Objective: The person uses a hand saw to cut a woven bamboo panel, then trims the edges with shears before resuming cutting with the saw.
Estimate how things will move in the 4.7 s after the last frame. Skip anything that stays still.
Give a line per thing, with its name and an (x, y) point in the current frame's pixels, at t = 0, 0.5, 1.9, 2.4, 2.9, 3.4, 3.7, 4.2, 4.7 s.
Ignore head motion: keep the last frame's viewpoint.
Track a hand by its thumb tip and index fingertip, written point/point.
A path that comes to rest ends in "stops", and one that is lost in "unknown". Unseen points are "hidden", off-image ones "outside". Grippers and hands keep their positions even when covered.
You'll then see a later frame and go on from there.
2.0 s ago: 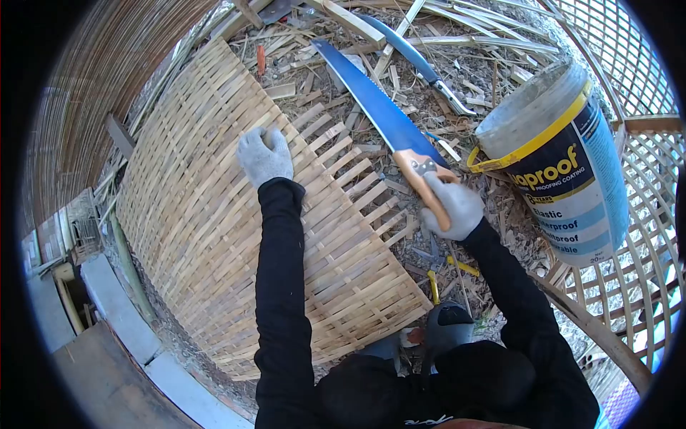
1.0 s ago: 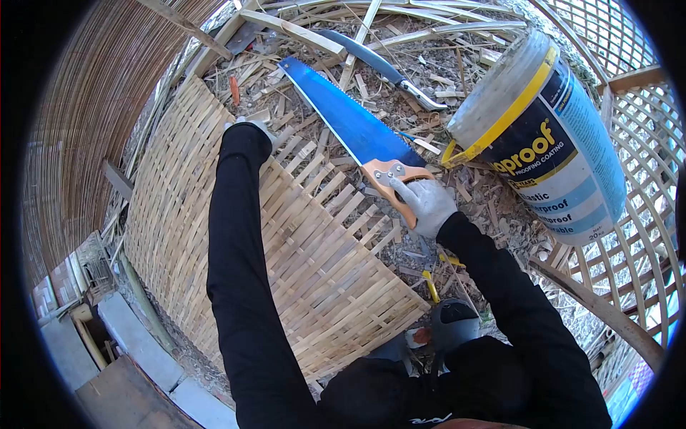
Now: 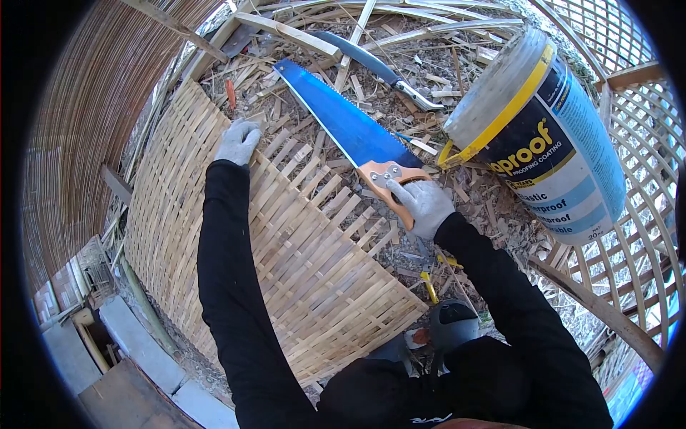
left hand: (256, 133)/(256, 131) (269, 133)/(264, 135) (290, 125)/(279, 139) (283, 124)/(275, 139) (241, 130)/(244, 136) (265, 141)/(260, 127) (267, 137)/(265, 127) (280, 138)/(280, 125) (261, 137)/(261, 134)

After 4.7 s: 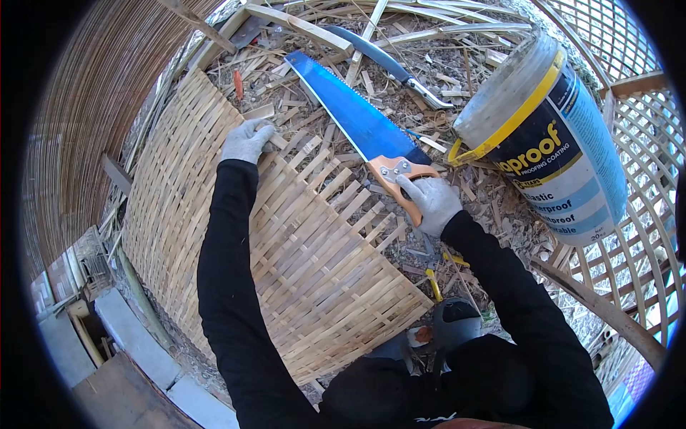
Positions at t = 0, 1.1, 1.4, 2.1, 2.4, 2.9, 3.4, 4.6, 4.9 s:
hand saw with blue blade and wooden handle: (368, 129) (366, 129) (369, 128) (359, 168) (340, 226) (333, 226) (309, 203) (341, 220) (296, 173)
left hand: (270, 127)/(270, 125) (248, 82)/(227, 73) (266, 135)/(256, 129) (290, 188)/(269, 178) stops
right hand: (414, 209)/(402, 176) (413, 209)/(402, 178) (413, 210)/(402, 177) (424, 235)/(433, 194) (405, 277)/(409, 238) (391, 275)/(396, 235) (363, 247)/(366, 209) (407, 269)/(404, 238) (342, 203)/(338, 193)

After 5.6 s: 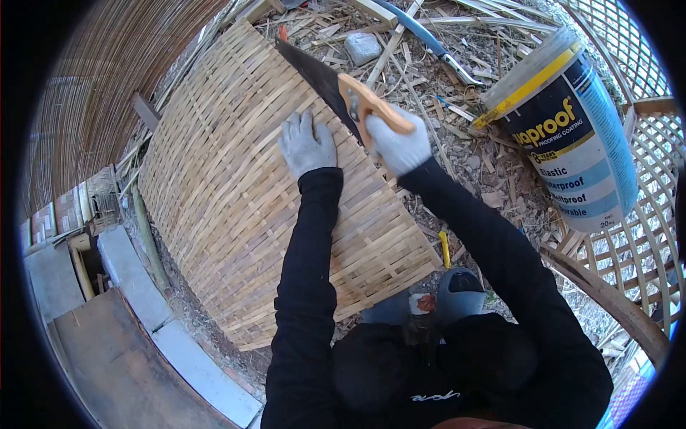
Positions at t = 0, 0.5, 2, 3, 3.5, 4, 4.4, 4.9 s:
hand saw with blue blade and wooden handle: (333, 91) (369, 122) (333, 85) (339, 93) (371, 124) (340, 95) (391, 143) (329, 83)
right hand: (373, 122)/(369, 118) (424, 168)/(414, 161) (374, 116)/(369, 111) (382, 128)/(377, 121) (423, 167)/(416, 161) (383, 130)/(377, 123) (450, 201)/(443, 182) (366, 113)/(365, 110)

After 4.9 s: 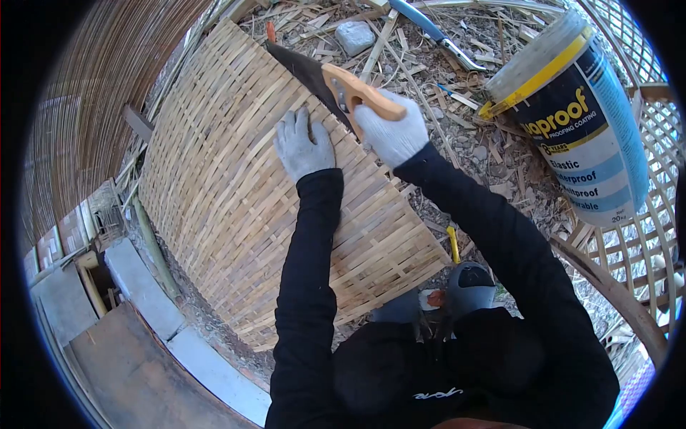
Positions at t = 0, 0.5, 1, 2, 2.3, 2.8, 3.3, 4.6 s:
hand saw with blue blade and wooden handle: (318, 83) (363, 123) (320, 81) (370, 125) (311, 76) (407, 86) stops
left hand: (316, 123)/(305, 109) (316, 126)/(304, 113) (317, 125)/(307, 113) (316, 124)/(304, 111) (317, 128)/(305, 115) (315, 123)/(303, 111) (308, 113)/(297, 102) (293, 66)/(300, 76)
right hand: (362, 112)/(360, 109) (420, 177)/(413, 152) (363, 106)/(360, 104) (427, 180)/(423, 151) (349, 101)/(344, 92) (446, 163)/(441, 128) (449, 174)/(443, 140) (447, 173)/(441, 139)

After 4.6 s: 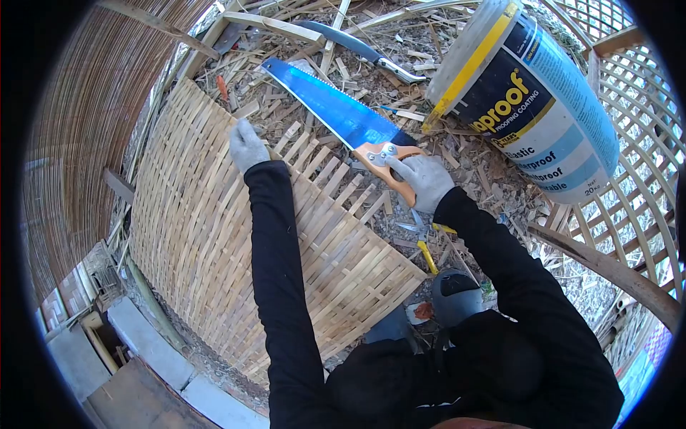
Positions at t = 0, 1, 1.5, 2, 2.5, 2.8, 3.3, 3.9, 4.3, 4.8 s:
hand saw with blue blade and wooden handle: (348, 119) (348, 121) (348, 120) (349, 120) (347, 119) (350, 120) (354, 125) (310, 187) (311, 179) (314, 177)
left hand: (242, 120)/(251, 126) (262, 124)/(258, 130) (264, 125)/(254, 136) (254, 120)/(246, 133) (223, 87)/(206, 86) (253, 143)/(234, 138) (292, 188)/(272, 181) stops
right hand: (405, 190)/(391, 160) (406, 194)/(392, 161) (406, 191)/(390, 160) (404, 192)/(391, 159) (405, 189)/(390, 159) (407, 188)/(391, 160) (402, 169)/(403, 138) (379, 226)/(374, 193) (374, 218)/(367, 193) (377, 216)/(367, 202)

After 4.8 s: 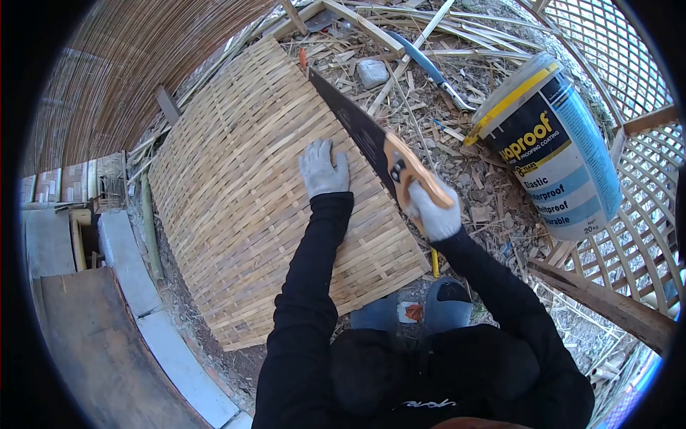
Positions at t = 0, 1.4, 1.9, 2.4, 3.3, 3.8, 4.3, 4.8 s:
hand saw with blue blade and wooden handle: (374, 142) (366, 128) (390, 152) (359, 115) (361, 115) (386, 143) (382, 139) (351, 106)
right hand: (414, 189)/(408, 178) (404, 169)/(397, 163) (434, 194)/(428, 195) (392, 145)/(392, 155) (398, 147)/(393, 153) (430, 180)/(428, 184) (423, 179)/(420, 184) (384, 137)/(380, 141)

